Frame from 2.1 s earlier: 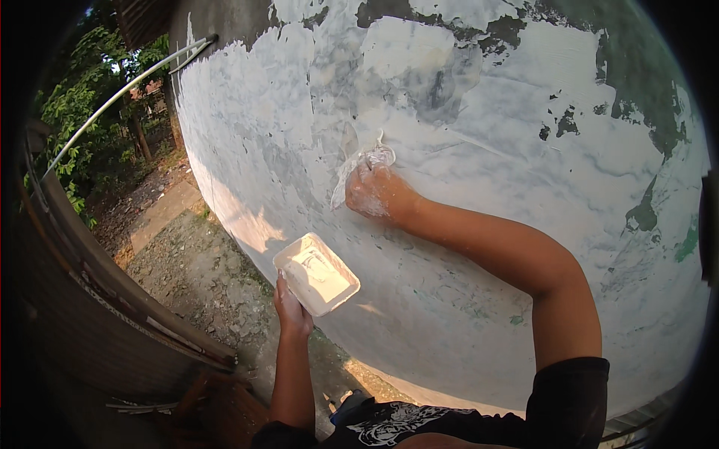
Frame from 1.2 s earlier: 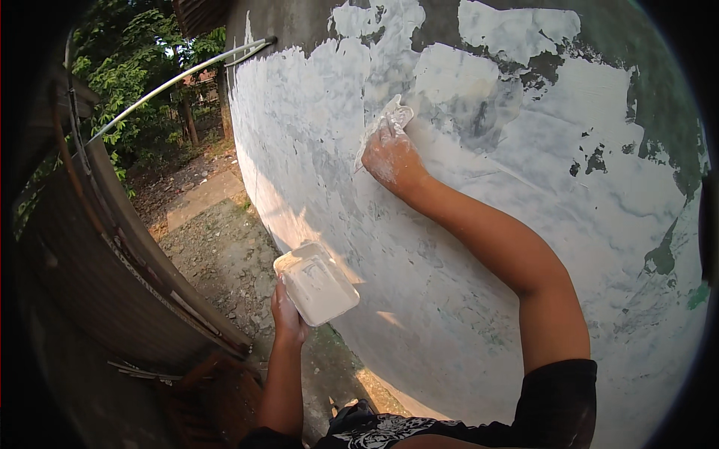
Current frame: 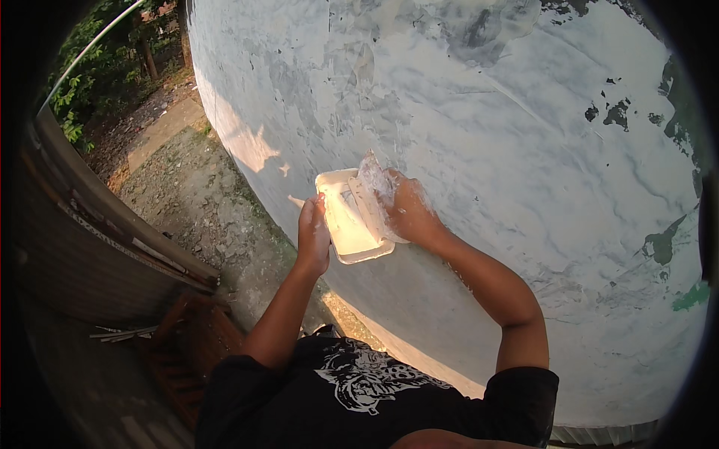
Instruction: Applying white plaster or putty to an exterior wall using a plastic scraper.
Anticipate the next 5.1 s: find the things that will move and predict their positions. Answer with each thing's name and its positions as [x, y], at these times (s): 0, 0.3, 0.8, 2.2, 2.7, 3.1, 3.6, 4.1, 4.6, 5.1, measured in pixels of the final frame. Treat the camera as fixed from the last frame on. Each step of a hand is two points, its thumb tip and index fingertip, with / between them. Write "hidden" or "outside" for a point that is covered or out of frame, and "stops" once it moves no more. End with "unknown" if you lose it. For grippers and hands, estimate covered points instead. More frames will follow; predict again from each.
white rectangular plastic tub of putty: [354, 216] [357, 218] [314, 218] [331, 203] [336, 197] [339, 191] [317, 201] [324, 215] [329, 215] [332, 215]
putty-covered wide plastic scraper: [379, 198] [376, 199] [387, 189] [468, 221] [482, 213] [443, 247] [432, 223] [370, 194] [353, 187] [351, 197]
left hand: [320, 197]/[332, 199] [325, 197]/[338, 195] [278, 206]/[299, 199] [306, 184]/[320, 181] [311, 176]/[327, 174] [313, 168]/[333, 169] [287, 181]/[306, 180] [291, 199]/[304, 196] [299, 200]/[305, 199] [308, 203]/[309, 198]
right hand: [375, 199]/[387, 174] [376, 200]/[388, 175] [392, 186]/[405, 170] [444, 242]/[450, 210] [452, 239]/[458, 201] [422, 268]/[427, 239] [410, 242]/[413, 213] [375, 189]/[383, 177] [359, 189]/[365, 172] [360, 199]/[366, 191]

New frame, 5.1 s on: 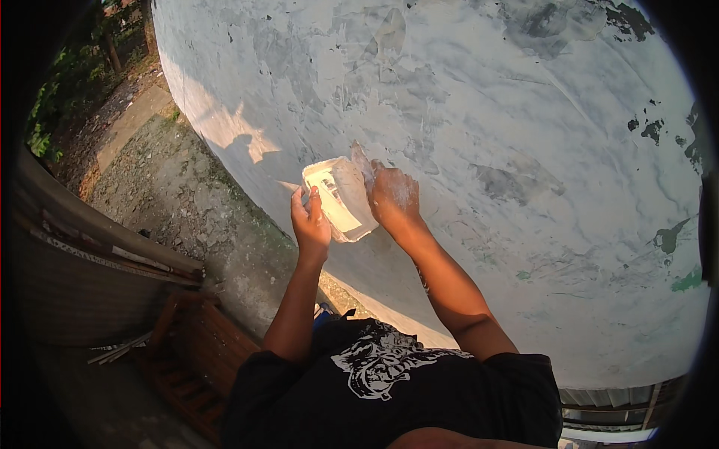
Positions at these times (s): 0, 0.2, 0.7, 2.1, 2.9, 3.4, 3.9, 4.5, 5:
white rectangular plastic tub of putty: [339, 200] [340, 201] [345, 196] [437, 137] [412, 118] [400, 132] [418, 142] [423, 138] [433, 148]
putty-covered wide plastic scraper: [361, 180] [357, 185] [389, 169] [591, 73] [589, 22] [582, 96] [596, 119] [568, 196] [621, 148]
left hand: [312, 189]/[310, 183] [312, 191]/[313, 184] [305, 181]/[316, 177] [399, 86]/[426, 97] [376, 69]/[398, 80] [361, 79]/[388, 89] [383, 91]/[410, 101] [390, 87]/[416, 99] [406, 96]/[431, 109]
right hand: [372, 182]/[377, 172] [369, 185]/[374, 177] [398, 154]/[392, 146] [576, 96]/[575, 56] [563, 50]/[568, 17] [554, 129]/[561, 85] [578, 141]/[576, 103] [552, 225]/[551, 191] [603, 164]/[613, 133]

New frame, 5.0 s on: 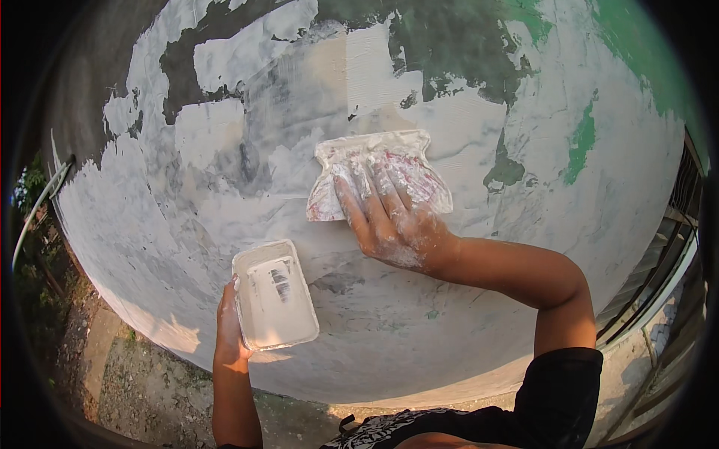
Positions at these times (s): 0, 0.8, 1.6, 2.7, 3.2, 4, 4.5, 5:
white rectangular plastic tub of putty: [275, 295] [269, 301] [309, 304] [490, 331] [525, 334] [514, 349] [507, 352] [493, 338]
putty-covered wide plastic scraper: [377, 175] [369, 219] [464, 199] [527, 289] [566, 314] [543, 321] [516, 340] [542, 306]
left hand: [233, 277]/[257, 270] [229, 281]/[256, 275] [271, 277]/[295, 273] [481, 287]/[491, 294] [515, 305]/[522, 309] [508, 315]/[516, 326] [506, 313]/[514, 326] [488, 301]/[498, 314]
right hand: [376, 204]/[355, 178] [371, 251]/[346, 227] [465, 232]/[441, 202] [538, 301]/[536, 282] [569, 317]/[580, 305] [545, 318]/[554, 306] [527, 341]/[531, 323] [559, 296]/[554, 287]

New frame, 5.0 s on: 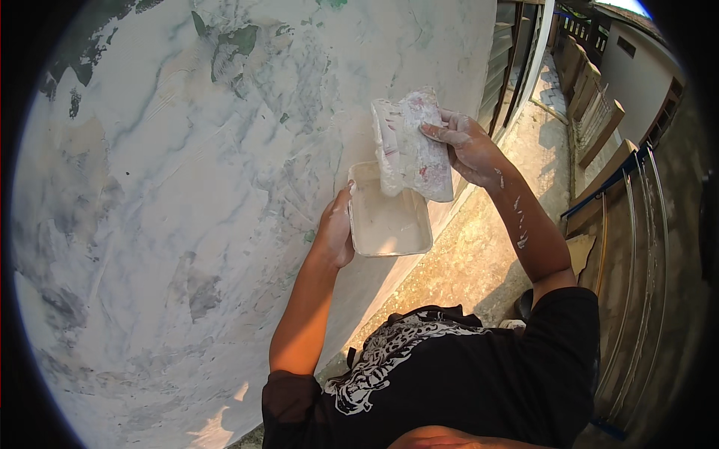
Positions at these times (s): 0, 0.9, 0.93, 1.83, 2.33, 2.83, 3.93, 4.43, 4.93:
white rectangular plastic tub of putty: [389, 210] [282, 282] [279, 285] [291, 279] [295, 267] [297, 266] [302, 262] [305, 257] [314, 252]
putty-covered wide plastic scraper: [412, 146] [266, 106] [270, 122] [253, 77] [261, 80] [269, 133] [246, 28] [299, 14] [335, 4]
left hand: [351, 182]/[374, 183] [234, 261]/[259, 250] [232, 266]/[257, 255] [245, 256]/[271, 250] [249, 242]/[276, 237] [253, 239]/[281, 235] [260, 234]/[286, 229] [263, 231]/[292, 226] [277, 226]/[306, 223]
right hand: [423, 124]/[412, 118] [291, 135]/[250, 119] [293, 148]/[255, 135] [273, 120]/[225, 94] [281, 114]/[231, 95] [283, 145]/[247, 128] [260, 60]/[218, 39] [313, 63]/[277, 33] [340, 32]/[318, 2]

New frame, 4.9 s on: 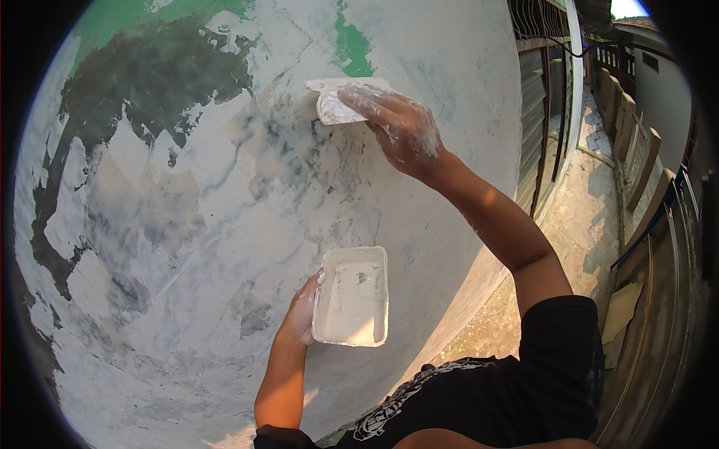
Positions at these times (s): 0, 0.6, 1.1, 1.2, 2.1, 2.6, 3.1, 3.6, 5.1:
white rectangular plastic tub of putty: [352, 296] [361, 299] [366, 300] [367, 300] [423, 270] [440, 262] [438, 263] [450, 252] [453, 262]
putty-covered wide plastic scraper: [356, 100] [404, 144] [388, 210] [397, 175] [475, 226] [478, 270] [504, 234] [497, 237] [450, 232]
right hand: [364, 121]/[343, 101] [410, 169]/[387, 151] [405, 218]/[377, 208] [411, 190]/[386, 176] [487, 208]/[475, 205] [486, 251]/[476, 250] [513, 233]/[515, 225] [498, 254]/[501, 246] [463, 231]/[457, 220]

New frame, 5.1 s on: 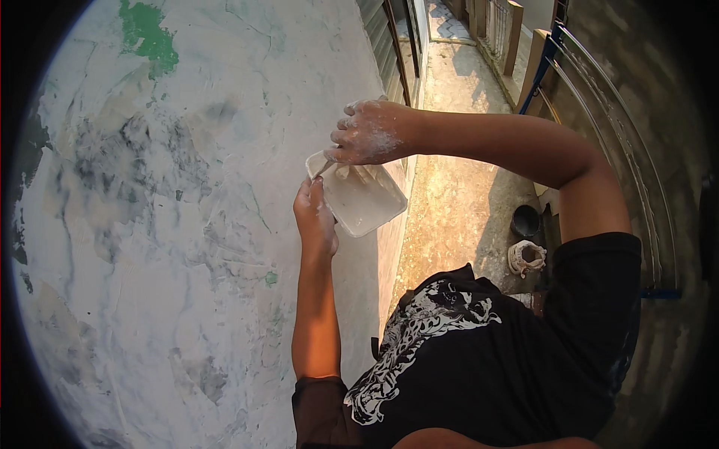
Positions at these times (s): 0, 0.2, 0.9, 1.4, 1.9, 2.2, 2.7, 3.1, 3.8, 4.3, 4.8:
white rectangular plastic tub of putty: [358, 192] [368, 191] [374, 179] [373, 187] [367, 193] [368, 194] [354, 192] [355, 184] [360, 185] [349, 189] [354, 187]
putty-covered wide plastic scraper: [337, 163] [344, 165] [387, 164] [410, 183] [397, 190] [390, 196] [382, 193] [389, 162] [407, 151] [411, 148] [375, 148]
left hand: [320, 177]/[330, 169] [330, 177]/[339, 168] [336, 173]/[351, 170] [335, 179]/[349, 179] [329, 183]/[344, 182] [329, 183]/[343, 183] [317, 183]/[330, 182] [313, 185]/[326, 178] [319, 183]/[333, 175] [308, 193]/[321, 183] [315, 188]/[331, 180]
right hand: [351, 155]/[339, 147] [357, 156]/[353, 150] [405, 160]/[386, 151] [393, 172]/[391, 161] [383, 184]/[383, 177] [376, 187]/[376, 180] [372, 180]/[369, 181] [379, 145]/[380, 145] [397, 136]/[397, 132] [402, 133]/[404, 133] [394, 140]/[383, 132]

